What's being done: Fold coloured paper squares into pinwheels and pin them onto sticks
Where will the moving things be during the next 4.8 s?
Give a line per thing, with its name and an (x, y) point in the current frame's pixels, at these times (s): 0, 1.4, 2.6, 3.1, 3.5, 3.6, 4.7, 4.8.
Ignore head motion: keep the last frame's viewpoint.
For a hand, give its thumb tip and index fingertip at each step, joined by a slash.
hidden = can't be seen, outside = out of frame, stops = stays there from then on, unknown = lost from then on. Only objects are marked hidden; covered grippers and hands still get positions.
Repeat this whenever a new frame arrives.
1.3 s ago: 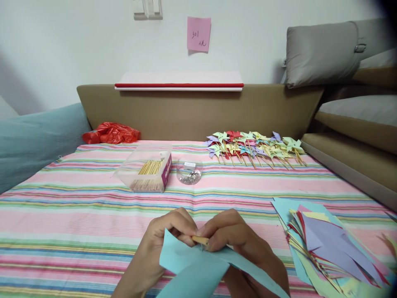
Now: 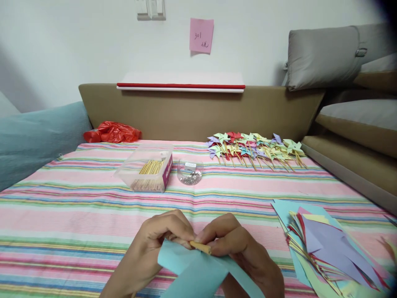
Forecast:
light blue paper pinwheel on a wooden stick: (201, 267) (185, 181) (327, 150) (306, 158) stops
lavender pinwheel paper: (333, 248) (333, 248) (333, 248) (333, 248) (333, 248) (333, 248) (320, 235) (322, 235)
left hand: (192, 247)/(195, 248) (192, 202)/(195, 201) unknown
right hand: (209, 263)/(209, 257) (204, 214)/(201, 219) (331, 166)/(330, 166) (313, 168)/(316, 167) (372, 202)/(372, 205) (379, 218)/(375, 221) (321, 251)/(309, 232) (323, 251)/(310, 232)

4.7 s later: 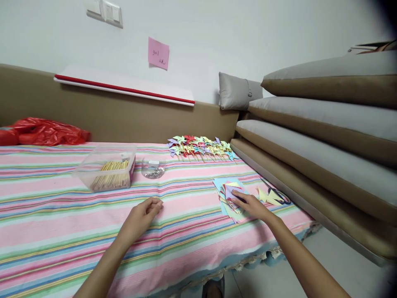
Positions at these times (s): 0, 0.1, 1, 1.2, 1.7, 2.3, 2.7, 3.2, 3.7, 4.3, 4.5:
lavender pinwheel paper: (233, 192) (234, 192) (244, 185) (251, 171) (186, 188) (175, 192) (167, 188) (175, 186) (175, 187) stops
left hand: (163, 204)/(164, 206) (162, 207)/(163, 210) (177, 198)/(176, 206) (178, 198)/(179, 204) (179, 187)/(181, 186) (176, 189)/(178, 192) (168, 186)/(170, 187) (173, 191)/(175, 188) (178, 192)/(179, 195) (177, 190)/(173, 190) (178, 191)/(168, 179)
right hand: (233, 200)/(230, 193) (233, 199)/(230, 193) (247, 184)/(246, 188) (253, 171)/(251, 172) (188, 181)/(186, 181) (184, 186)/(185, 180) (185, 199)/(178, 193) (183, 193)/(180, 196) (181, 192)/(180, 195) (182, 190)/(187, 187) (187, 184)/(185, 183)

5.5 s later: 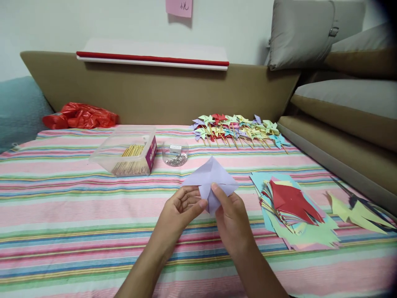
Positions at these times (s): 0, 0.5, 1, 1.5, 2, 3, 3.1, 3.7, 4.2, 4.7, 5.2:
lavender pinwheel paper: (211, 183) (200, 188) (186, 185) (190, 185) (197, 187) (199, 188) (198, 187) (192, 187) (199, 188) (205, 197) (208, 192)
left hand: (206, 199)/(203, 190) (197, 191)/(197, 197) (184, 184)/(184, 191) (191, 187)/(189, 198) (196, 189)/(195, 198) (200, 193)/(197, 201) (200, 192)/(197, 203) (192, 189)/(189, 198) (196, 191)/(185, 208) (203, 199)/(191, 207) (206, 200)/(198, 189)
right hand: (213, 183)/(207, 182) (203, 189)/(199, 186) (209, 201)/(196, 199) (202, 198)/(198, 197) (204, 194)/(203, 196) (203, 194)/(206, 198) (202, 194)/(205, 198) (197, 202)/(198, 199) (208, 191)/(218, 177) (204, 201)/(200, 194) (208, 192)/(206, 187)

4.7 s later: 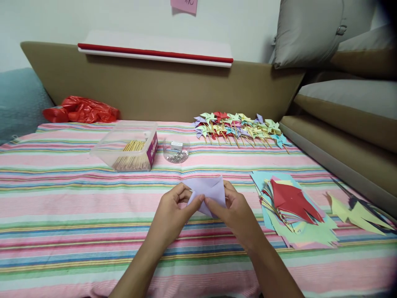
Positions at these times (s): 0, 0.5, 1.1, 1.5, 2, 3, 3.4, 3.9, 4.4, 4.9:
lavender pinwheel paper: (206, 194) (209, 189) (208, 187) (202, 187) (192, 184) (201, 187) (202, 187) (193, 186) (206, 196) (206, 204)
left hand: (203, 195)/(192, 203) (207, 196)/(199, 185) (203, 190)/(202, 193) (198, 187)/(200, 191) (189, 182)/(188, 189) (200, 189)/(200, 194) (202, 190)/(202, 195) (194, 184)/(194, 190) (204, 194)/(185, 208) (207, 202)/(202, 212)
right hand: (205, 197)/(200, 190) (209, 189)/(207, 184) (207, 188)/(203, 183) (205, 189)/(204, 184) (199, 202)/(196, 199) (204, 191)/(207, 197) (204, 193)/(208, 197) (198, 200)/(198, 200) (213, 191)/(208, 191) (205, 204)/(201, 201)

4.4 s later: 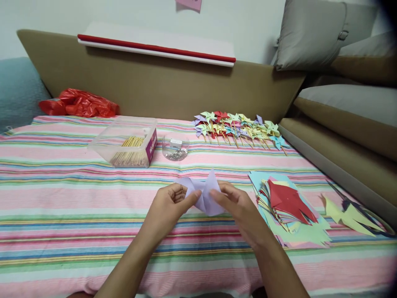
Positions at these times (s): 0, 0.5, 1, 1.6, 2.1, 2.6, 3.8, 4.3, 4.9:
lavender pinwheel paper: (204, 194) (205, 201) (210, 181) (200, 186) (187, 183) (192, 185) (200, 185) (191, 182) (192, 188)
left hand: (202, 191)/(183, 205) (205, 200)/(200, 209) (210, 191)/(211, 184) (200, 186)/(198, 194) (186, 179)/(186, 183) (196, 184)/(197, 188) (201, 187)/(197, 200) (192, 181)/(190, 193) (185, 196)/(186, 204)
right hand: (212, 188)/(206, 189) (203, 202)/(199, 198) (212, 182)/(208, 180) (202, 187)/(198, 185) (204, 199)/(198, 196) (206, 189)/(203, 190) (205, 189)/(205, 192) (194, 195)/(196, 196) (177, 144)/(178, 147)

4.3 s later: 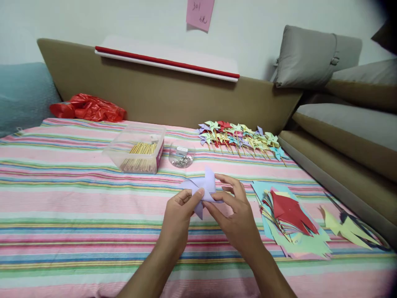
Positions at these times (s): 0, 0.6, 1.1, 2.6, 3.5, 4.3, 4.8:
lavender pinwheel paper: (203, 190) (201, 196) (194, 194) (190, 174) (207, 187) (209, 188) (212, 189)
left hand: (205, 190)/(202, 200) (195, 204)/(196, 211) (188, 202)/(191, 208) (193, 174)/(191, 178) (209, 188)/(199, 201) (212, 191)/(203, 204) (214, 193)/(210, 202)
right hand: (206, 203)/(208, 204) (186, 152)/(186, 155) (179, 162)/(180, 158) (217, 213)/(216, 197) (213, 195)/(212, 199) (216, 195)/(213, 197) (217, 195)/(215, 198)

